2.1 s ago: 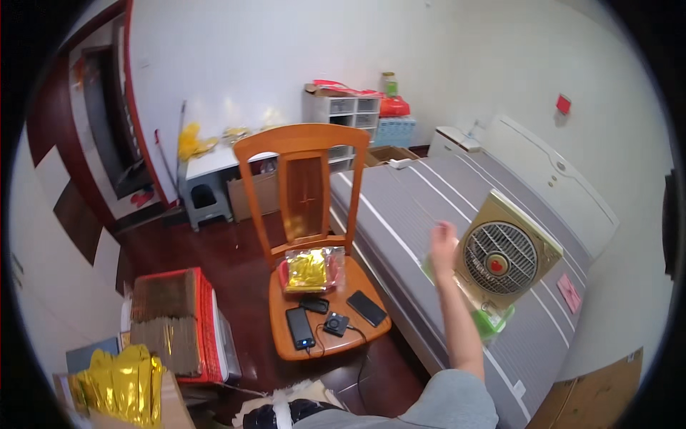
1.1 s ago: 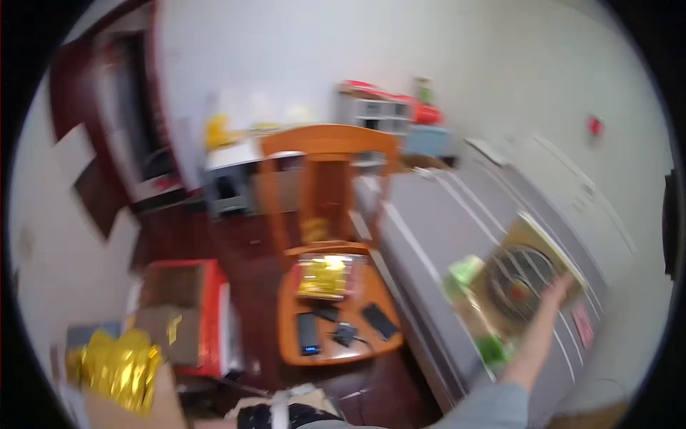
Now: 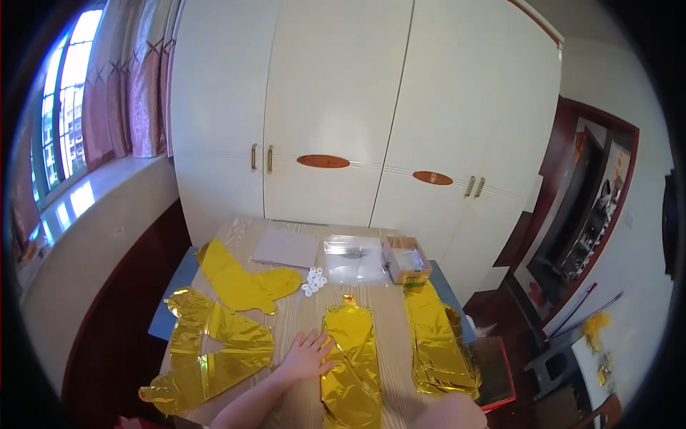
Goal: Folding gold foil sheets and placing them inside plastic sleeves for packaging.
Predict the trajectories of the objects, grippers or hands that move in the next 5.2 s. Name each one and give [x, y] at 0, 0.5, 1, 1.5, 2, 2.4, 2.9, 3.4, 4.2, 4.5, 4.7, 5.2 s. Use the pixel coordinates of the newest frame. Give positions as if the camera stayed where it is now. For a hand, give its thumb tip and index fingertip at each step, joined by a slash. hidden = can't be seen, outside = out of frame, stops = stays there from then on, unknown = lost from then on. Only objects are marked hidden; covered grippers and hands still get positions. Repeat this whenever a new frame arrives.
right hand: outside [362, 332]/[365, 320] [360, 337]/[357, 323] [352, 371]/[343, 358] [354, 407]/[341, 401] [355, 405]/[344, 402] [354, 405]/[344, 403] [355, 405]/[346, 402] [334, 397]/[320, 387] [337, 413]/[320, 406] [337, 415]/[319, 408] [335, 413]/[316, 403]

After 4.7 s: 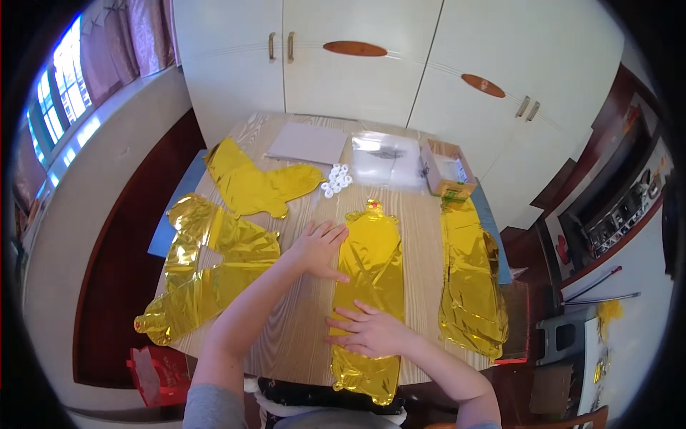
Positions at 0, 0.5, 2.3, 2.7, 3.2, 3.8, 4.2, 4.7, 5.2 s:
printed FALL card: [308, 143] [308, 143] [308, 143] [308, 143] [316, 137] [317, 115] [280, 148] [262, 193] [271, 234]
small white ribbon roll: hidden hidden hidden hidden hidden [305, 230] [305, 230] [341, 246] [366, 251]
left hand: [345, 281]/[343, 230] [343, 256]/[339, 222] [305, 186]/[300, 178] [339, 156]/[331, 153] [322, 122]/[319, 121] [285, 96]/[279, 99] [228, 150]/[232, 148] [210, 212]/[213, 207] [356, 261]/[357, 239]
right hand: [347, 349]/[328, 338] [345, 347]/[326, 332] [393, 269]/[392, 259] [394, 269]/[394, 257] [393, 268]/[395, 257] [395, 266]/[397, 256] [316, 248]/[313, 237] [338, 249]/[338, 245] [371, 249]/[374, 234]

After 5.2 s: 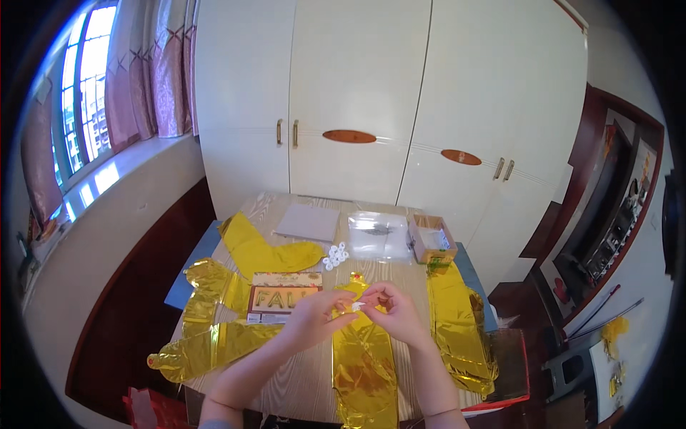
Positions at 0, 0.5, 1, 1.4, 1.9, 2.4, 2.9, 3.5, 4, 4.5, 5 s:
small white ribbon roll: [357, 307] [337, 276] [347, 298] [348, 298] [351, 310] [356, 326] [354, 303] [356, 317] [350, 309] [355, 313] [355, 314]
left hand: [350, 315]/[350, 298] [333, 279]/[332, 275] [342, 302]/[343, 297] [342, 301]/[343, 295] [345, 313]/[346, 309] [347, 323]/[348, 320] [344, 306]/[342, 301] [346, 311]/[345, 310] [345, 308]/[346, 300] [346, 319]/[367, 306] [346, 317]/[353, 309]
right hand: [361, 306]/[363, 294] [344, 313]/[333, 294] [341, 319]/[337, 316] [343, 319]/[341, 314] [355, 309]/[354, 304] [355, 304]/[354, 298] [346, 320]/[342, 315] [362, 309]/[359, 303] [350, 316]/[350, 314] [355, 314]/[348, 315] [364, 313]/[361, 314]

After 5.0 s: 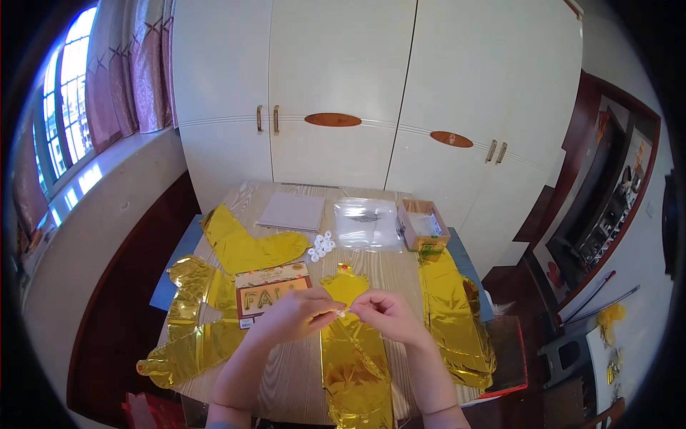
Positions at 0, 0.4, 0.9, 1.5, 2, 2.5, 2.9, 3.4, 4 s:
small white ribbon roll: [342, 313] [338, 301] [342, 307] [335, 298] [341, 330] [338, 332] [342, 329] [338, 320] [337, 315]
left hand: [332, 316]/[340, 307] [331, 307]/[333, 301] [333, 312]/[332, 309] [322, 302]/[319, 301] [329, 329]/[331, 325] [326, 333]/[328, 329] [332, 330]/[332, 326] [327, 321]/[327, 317] [328, 320]/[324, 315]
right hand: [352, 312]/[349, 313] [343, 309]/[343, 305] [345, 312]/[345, 308] [340, 323]/[338, 319] [345, 313]/[344, 308] [343, 314]/[344, 310] [346, 310]/[346, 307] [348, 312]/[347, 308] [343, 315]/[345, 308]

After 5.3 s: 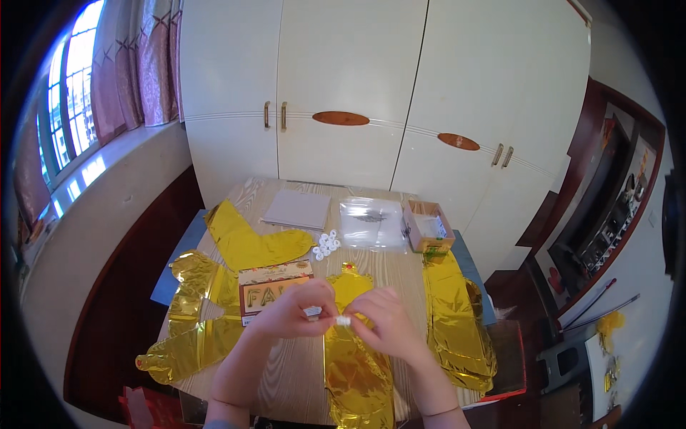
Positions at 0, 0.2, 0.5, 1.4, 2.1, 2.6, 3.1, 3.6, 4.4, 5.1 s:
printed FALL card: [275, 292] [275, 292] [275, 292] [275, 292] [275, 292] [275, 292] [275, 292] [275, 292] [290, 291] [356, 330]
small white ribbon roll: [343, 321] [343, 309] [343, 311] [338, 298] [340, 304] [339, 307] [348, 257] [339, 248] hidden hidden
left hand: [332, 324]/[328, 320] [332, 310]/[330, 309] [333, 317]/[329, 311] [331, 298]/[329, 302] [336, 309]/[331, 305] [337, 312]/[333, 308] [303, 278]/[300, 278] [264, 256]/[259, 254] [258, 296]/[241, 262] [326, 345]/[327, 330]
right hand: [349, 319]/[351, 315] [344, 322]/[348, 317] [346, 317]/[348, 311] [348, 313]/[354, 304] [345, 308]/[354, 304] [346, 309]/[346, 302] [345, 261]/[347, 259] [341, 251]/[344, 246] [325, 278]/[329, 262] [373, 343]/[384, 322]

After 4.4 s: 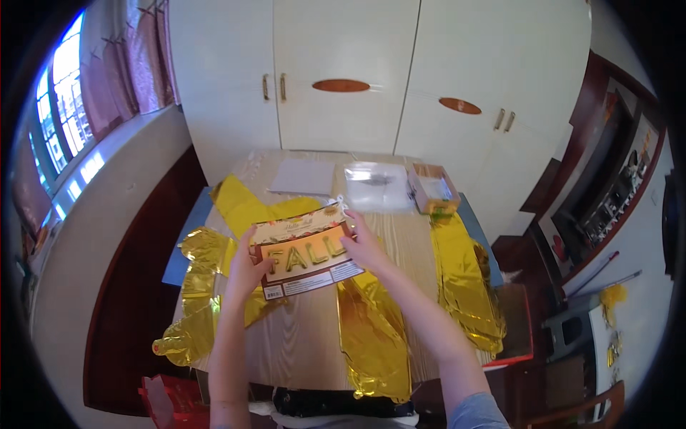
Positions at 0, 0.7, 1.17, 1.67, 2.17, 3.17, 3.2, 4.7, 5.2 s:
long folded gold foil balloon: [372, 327] [372, 327] [372, 327] [372, 327] [372, 327] [372, 327] [372, 327] [375, 279] [376, 283]
printed FALL card: [307, 253] [373, 290] stops
left hand: [273, 262]/[254, 229] [343, 308]/[342, 292] [350, 313]/[358, 300] [352, 314]/[362, 302] [352, 312]/[363, 302] [356, 316]/[366, 306] [356, 317]/[366, 306] [339, 309]/[342, 302] [343, 331]/[350, 301]
right hand: [338, 240]/[342, 223] [388, 304]/[398, 282] [391, 302]/[403, 280] [391, 301]/[397, 282] [392, 301]/[397, 282] [389, 304]/[396, 281] [388, 305]/[396, 281] [390, 270]/[397, 273] [391, 334]/[405, 281]

